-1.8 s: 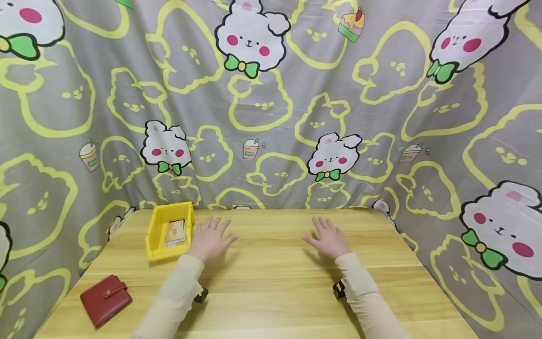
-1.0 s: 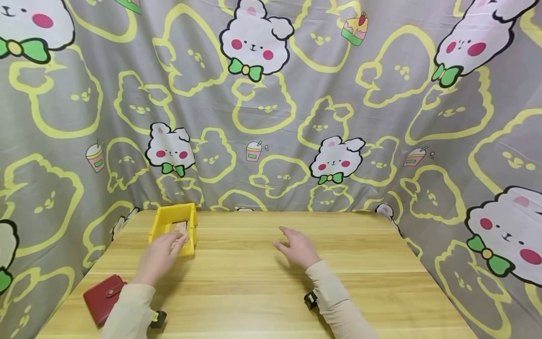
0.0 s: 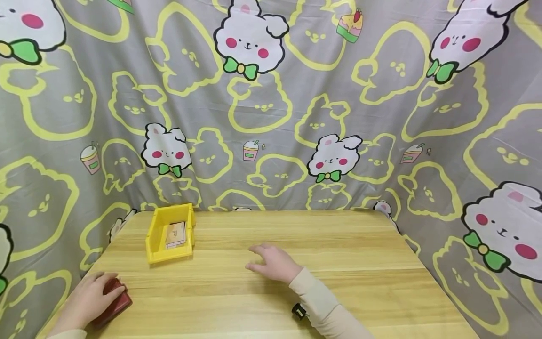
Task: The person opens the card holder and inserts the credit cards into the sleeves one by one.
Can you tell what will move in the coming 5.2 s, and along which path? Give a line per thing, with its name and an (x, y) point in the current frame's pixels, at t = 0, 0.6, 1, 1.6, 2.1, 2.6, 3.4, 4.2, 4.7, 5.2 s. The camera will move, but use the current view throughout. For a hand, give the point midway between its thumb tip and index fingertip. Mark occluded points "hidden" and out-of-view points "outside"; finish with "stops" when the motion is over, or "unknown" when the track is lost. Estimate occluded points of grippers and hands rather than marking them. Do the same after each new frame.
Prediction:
red leather card holder: (113, 300) (127, 300) (150, 296) (181, 286) (202, 280) (215, 276) (209, 276) (230, 266) (251, 255) (270, 247)
left hand: (118, 283) (133, 286) (152, 282) (173, 281) (196, 276) (207, 273) (190, 281) (212, 267) (234, 253) (255, 247)
right hand: (247, 259) (251, 254) (253, 250) (234, 257) (227, 267) (223, 274) (224, 275) (245, 273) (263, 266) (281, 260)

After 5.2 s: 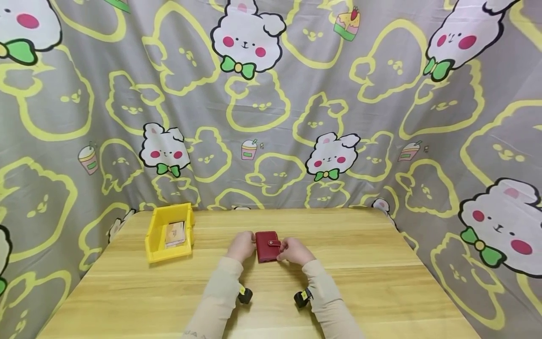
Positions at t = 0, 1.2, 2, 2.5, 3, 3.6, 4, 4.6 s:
left hand: (254, 246) (265, 252) (266, 256) stops
right hand: (280, 258) (273, 245) (273, 246) (273, 244) (285, 237) (294, 250) (291, 260) (292, 261)

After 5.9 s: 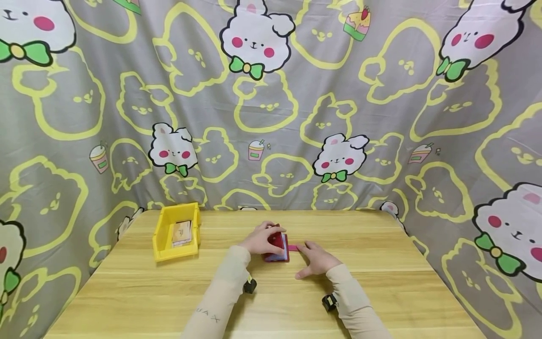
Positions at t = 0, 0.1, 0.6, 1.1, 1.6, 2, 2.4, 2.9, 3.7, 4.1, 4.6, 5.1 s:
red leather card holder: (278, 245) (276, 245) (267, 246) (266, 248) (267, 249) (266, 248) (266, 248) (266, 248) (266, 248) (266, 249) (267, 249) hidden
left hand: (285, 243) (280, 241) (252, 246) (249, 253) (249, 248) (240, 237) (216, 219) (184, 205) (176, 215) stops

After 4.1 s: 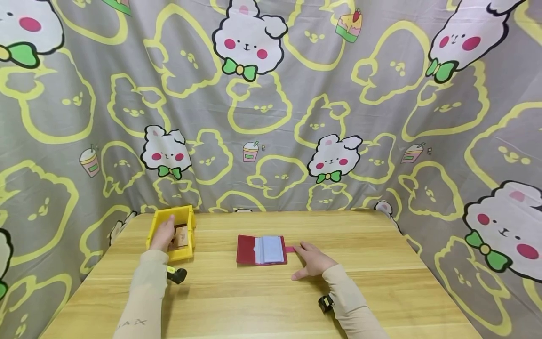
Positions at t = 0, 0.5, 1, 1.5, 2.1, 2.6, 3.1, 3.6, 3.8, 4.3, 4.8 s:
gold credit card: (180, 236) (181, 236) (180, 233) (180, 230) (172, 201) (204, 208) (234, 230) (250, 240) (254, 244) (255, 248) (256, 249)
left hand: (169, 218) (168, 219) (170, 220) (171, 220) (155, 192) (188, 199) (226, 223) (243, 239) (247, 244) (250, 248) (251, 250)

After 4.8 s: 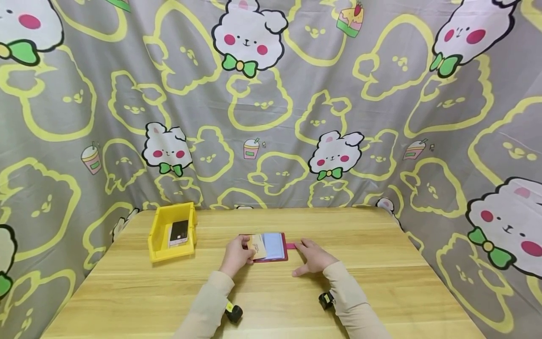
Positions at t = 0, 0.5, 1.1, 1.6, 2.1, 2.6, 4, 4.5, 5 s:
gold credit card: (257, 246) (257, 247) (259, 245) (261, 245) (264, 246) (270, 246) (266, 242) (255, 246) (254, 247)
left hand: (252, 247) (251, 246) (254, 244) (253, 244) (256, 245) (263, 246) (267, 245) (246, 246) (235, 246)

